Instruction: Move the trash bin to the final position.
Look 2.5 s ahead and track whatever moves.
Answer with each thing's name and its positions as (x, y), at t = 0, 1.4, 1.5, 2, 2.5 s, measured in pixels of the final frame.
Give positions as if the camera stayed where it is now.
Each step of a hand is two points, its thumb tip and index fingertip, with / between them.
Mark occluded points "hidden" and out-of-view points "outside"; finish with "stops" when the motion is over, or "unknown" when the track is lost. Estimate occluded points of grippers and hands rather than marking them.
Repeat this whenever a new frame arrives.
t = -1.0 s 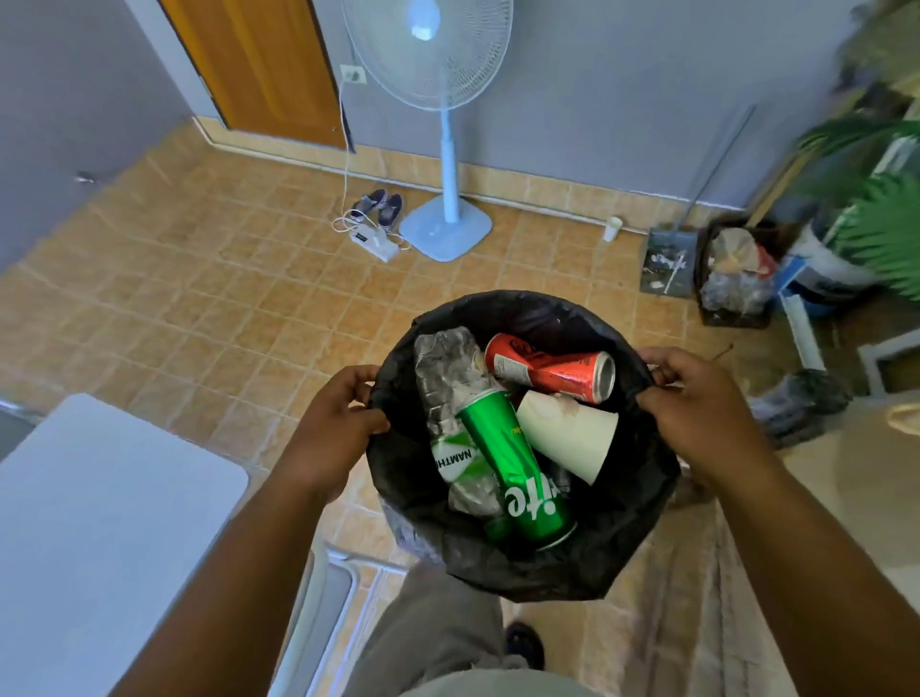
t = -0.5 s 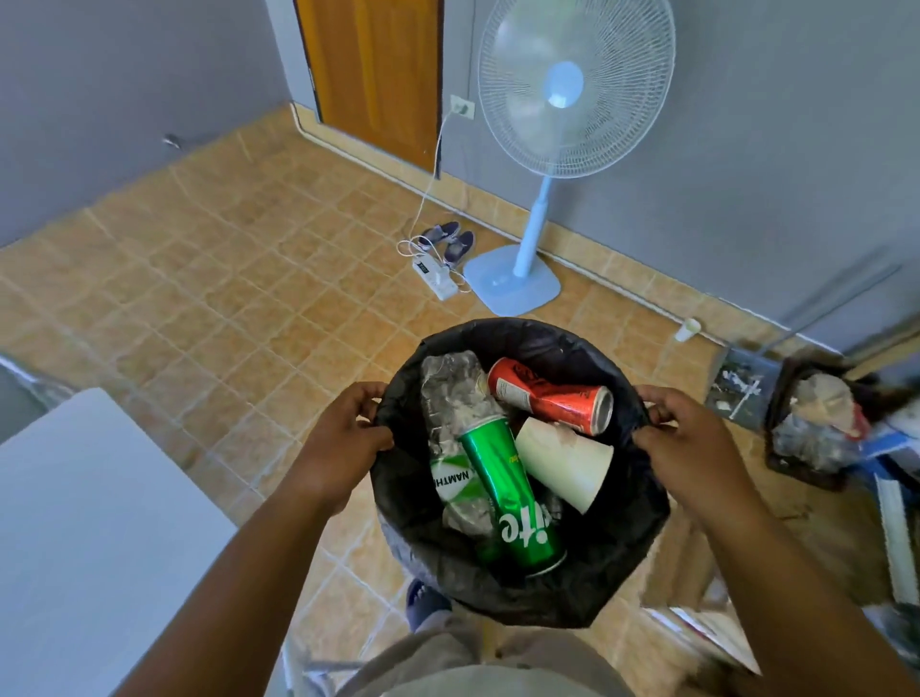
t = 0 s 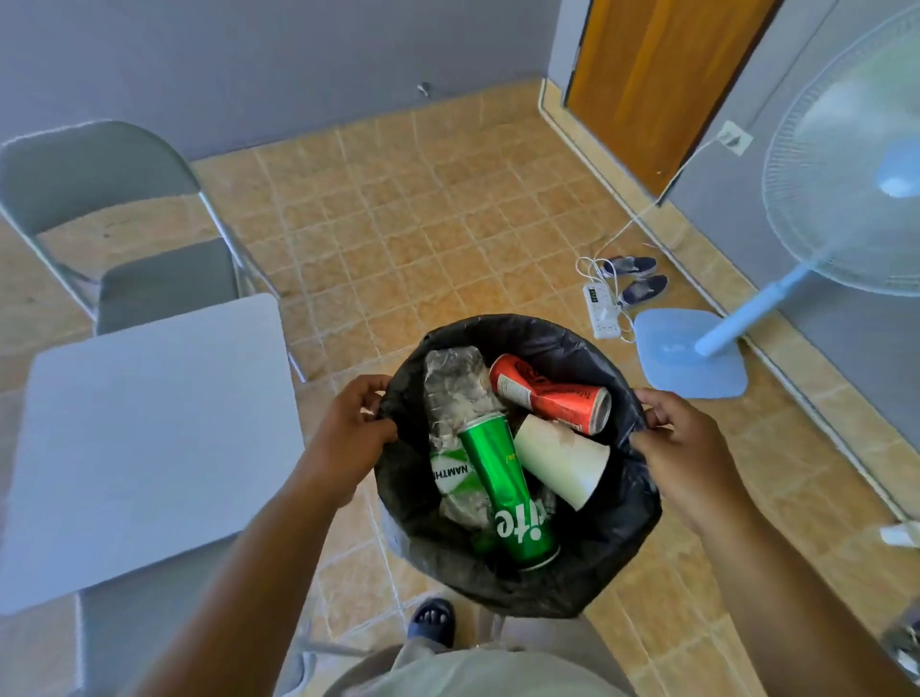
round trash bin with black liner: (517, 463) (403, 407) (397, 408) (373, 413) (373, 418)
left hand: (385, 439)/(405, 392) (351, 444)/(341, 424) (348, 443)/(338, 424) (328, 439)/(321, 426) (330, 447)/(320, 436)
right hand: (635, 432)/(625, 392) (432, 366)/(420, 355) (425, 368)/(414, 358) (397, 376)/(388, 370) (395, 381)/(387, 374)

